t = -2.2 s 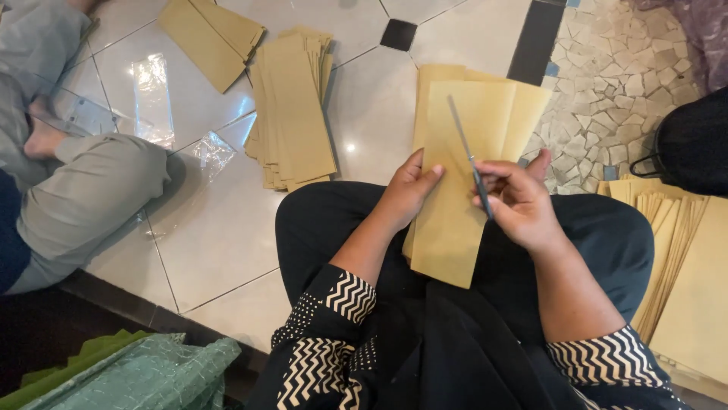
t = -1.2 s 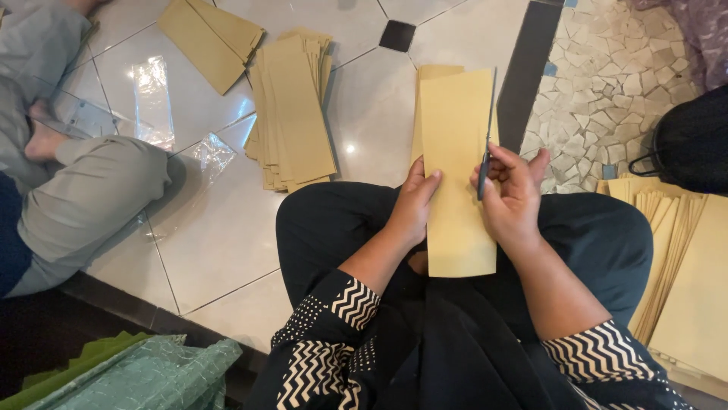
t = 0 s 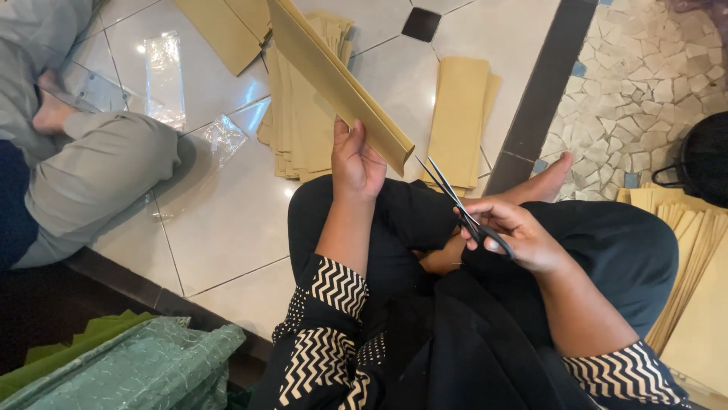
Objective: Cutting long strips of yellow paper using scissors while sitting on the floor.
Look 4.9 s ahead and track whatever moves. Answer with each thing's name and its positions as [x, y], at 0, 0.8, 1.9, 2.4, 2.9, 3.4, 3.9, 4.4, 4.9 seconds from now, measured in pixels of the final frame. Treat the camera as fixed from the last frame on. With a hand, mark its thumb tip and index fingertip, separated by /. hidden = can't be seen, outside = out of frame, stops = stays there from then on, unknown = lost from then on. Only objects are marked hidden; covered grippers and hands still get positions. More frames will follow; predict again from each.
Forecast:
black-handled scissors: [461, 208] [457, 205] [472, 183] [483, 175] [500, 167] [517, 157] [539, 144] [559, 136] [569, 139]
folded yellow paper strip: [339, 82] [343, 83] [403, 94] [433, 106] [453, 111] [475, 122] [493, 132] [508, 145] [453, 113]
left hand: [356, 120]/[348, 102] [366, 122]/[350, 99] [416, 139]/[403, 108] [436, 154]/[426, 122] [451, 166]/[446, 132] [462, 176]/[460, 141] [470, 186]/[471, 152] [476, 194]/[480, 161] [444, 159]/[438, 134]
right hand: [485, 246]/[461, 211] [475, 236]/[458, 208] [482, 216]/[473, 184] [492, 205]/[483, 173] [501, 199]/[498, 166] [518, 190]/[518, 165] [535, 182]/[539, 157] [558, 171]/[560, 150] [576, 175]/[568, 147]

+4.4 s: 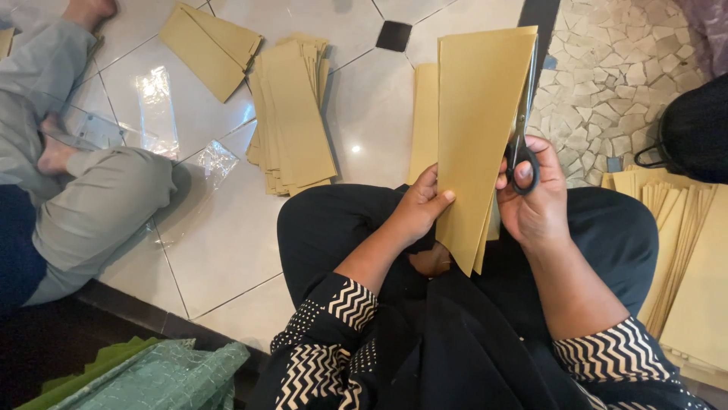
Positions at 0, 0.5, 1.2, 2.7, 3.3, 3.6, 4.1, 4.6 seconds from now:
black-handled scissors: [520, 129] [529, 131] [439, 194] [435, 192] [435, 180] [443, 169] [447, 165] [449, 165]
folded yellow paper strip: [478, 142] [424, 117] [327, 107] [324, 98] [349, 99] [367, 104] [378, 106] [393, 109]
left hand: [453, 192]/[453, 160] [420, 162]/[413, 138] [340, 137]/[332, 126] [347, 133]/[332, 116] [364, 136]/[347, 115] [383, 141]/[369, 117] [394, 146]/[381, 119] [406, 153]/[395, 127]
right hand: [522, 163]/[523, 142] [539, 165]/[531, 139] [467, 221]/[447, 198] [457, 216]/[442, 195] [451, 208]/[439, 186] [458, 197]/[447, 171] [461, 191]/[448, 168] [459, 190]/[450, 168]

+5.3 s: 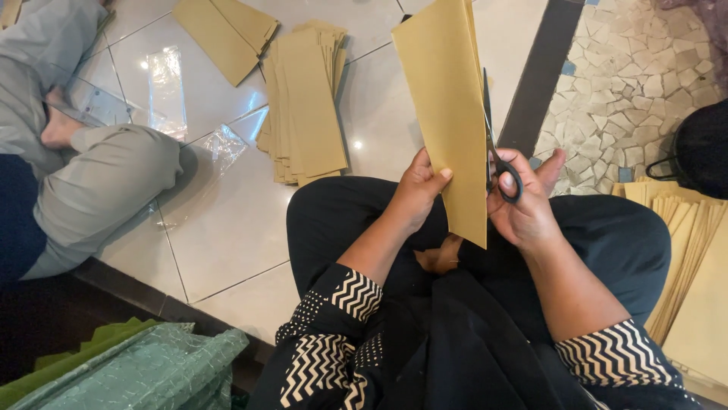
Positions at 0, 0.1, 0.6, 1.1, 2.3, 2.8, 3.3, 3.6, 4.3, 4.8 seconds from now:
black-handled scissors: [493, 150] [492, 150] [505, 139] [517, 132] [580, 111] [561, 114] [567, 118] [570, 119] [561, 120] [478, 147]
folded yellow paper strip: [449, 120] [449, 120] [466, 128] [478, 137] [450, 117] [306, 93] [307, 110] stops
folded yellow paper strip: [448, 111] [448, 111] [448, 111] [448, 111] [448, 111] [448, 111] [448, 111] [486, 91] [523, 46] [596, 173]
left hand: [450, 169]/[447, 143] [450, 169]/[448, 143] [459, 179]/[458, 152] [462, 187]/[466, 162] [432, 163]/[430, 136] [292, 118]/[283, 94] [447, 145]/[429, 106] [465, 164]/[446, 119] [443, 110]/[442, 96] [466, 166]/[475, 148]
right hand: [503, 175]/[495, 155] [501, 176]/[495, 155] [514, 169]/[508, 150] [523, 163]/[519, 145] [579, 133]/[584, 131] [563, 136]/[566, 138] [570, 140]/[569, 137] [574, 144]/[573, 135] [563, 146]/[565, 134] [484, 174]/[483, 157]

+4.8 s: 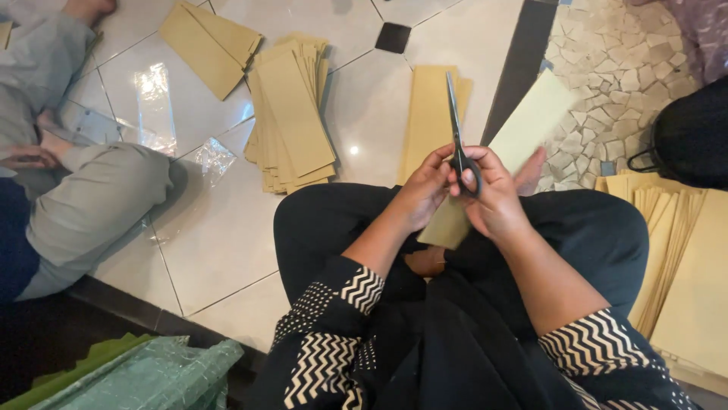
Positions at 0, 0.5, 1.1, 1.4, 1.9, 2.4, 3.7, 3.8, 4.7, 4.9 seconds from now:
black-handled scissors: [457, 146] [507, 128] [446, 201] [437, 204] [431, 202] [435, 205] [419, 200] [420, 193] [437, 187] [443, 185]
folded yellow paper strip: [500, 159] [498, 222] [339, 112] [335, 113] [336, 110] [326, 111] [332, 106] [333, 99] [357, 105] [339, 92]
left hand: [447, 165]/[455, 147] [482, 208]/[494, 177] [339, 122]/[334, 107] [335, 121]/[330, 107] [337, 122]/[331, 107] [328, 122]/[314, 117] [329, 122]/[314, 112] [328, 118]/[312, 106] [383, 121]/[389, 99] [372, 119]/[357, 100]
right hand: [464, 172]/[463, 155] [512, 155]/[510, 137] [482, 240]/[455, 209] [472, 240]/[444, 213] [461, 235]/[438, 211] [445, 231]/[437, 201] [437, 231]/[428, 199] [437, 226]/[430, 190] [474, 226]/[439, 200] [475, 225]/[446, 196]

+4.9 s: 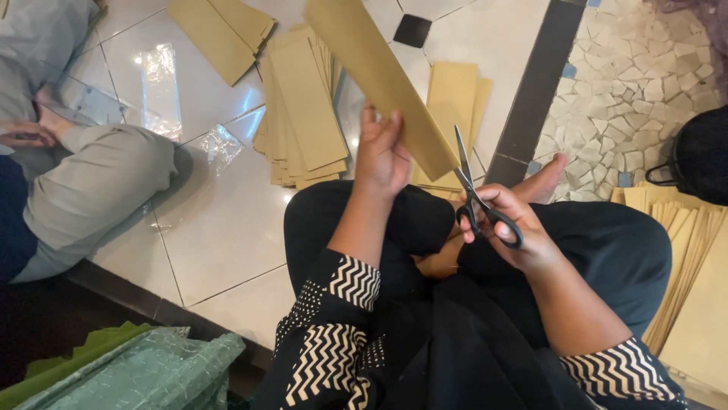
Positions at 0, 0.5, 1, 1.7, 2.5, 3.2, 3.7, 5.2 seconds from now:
black-handled scissors: [469, 188] [464, 190] [466, 192] [473, 183] [469, 182] [477, 173] [472, 179] [473, 179]
folded yellow paper strip: [381, 85] [356, 73] [372, 76] [387, 81] [387, 80] [394, 81] [396, 82] [398, 86]
left hand: [396, 114]/[380, 93] [373, 110]/[339, 78] [379, 113]/[357, 81] [394, 120]/[376, 83] [398, 120]/[378, 81] [406, 123]/[390, 83] [405, 123]/[385, 86] [415, 129]/[403, 96]
right hand: [501, 232]/[469, 199] [492, 233]/[471, 202] [487, 228]/[469, 198] [487, 218]/[473, 178] [485, 221]/[468, 180] [497, 213]/[474, 176] [486, 216]/[475, 186] [480, 211]/[469, 180]

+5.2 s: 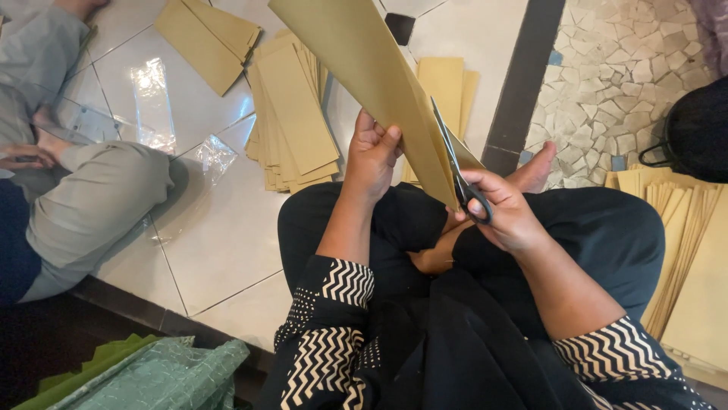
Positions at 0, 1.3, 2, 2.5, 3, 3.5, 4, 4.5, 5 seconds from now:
black-handled scissors: [457, 173] [457, 173] [464, 155] [476, 152] [486, 143] [472, 159] [479, 151] [489, 145] [500, 138]
folded yellow paper strip: [378, 85] [392, 89] [409, 97] [427, 102] [440, 109] [434, 122] [441, 129] [448, 138] [457, 146]
left hand: [398, 127]/[383, 95] [403, 132]/[384, 96] [416, 138]/[395, 96] [432, 150]/[417, 107] [443, 164]/[430, 118] [431, 155]/[412, 112] [440, 162]/[421, 116] [442, 168]/[426, 121] [446, 172]/[433, 126]
right hand: [466, 205]/[454, 175] [466, 208]/[455, 179] [477, 188]/[463, 160] [479, 185]/[471, 154] [486, 179]/[484, 146] [472, 192]/[471, 157] [482, 189]/[482, 159] [490, 182]/[490, 155] [500, 171]/[502, 145]

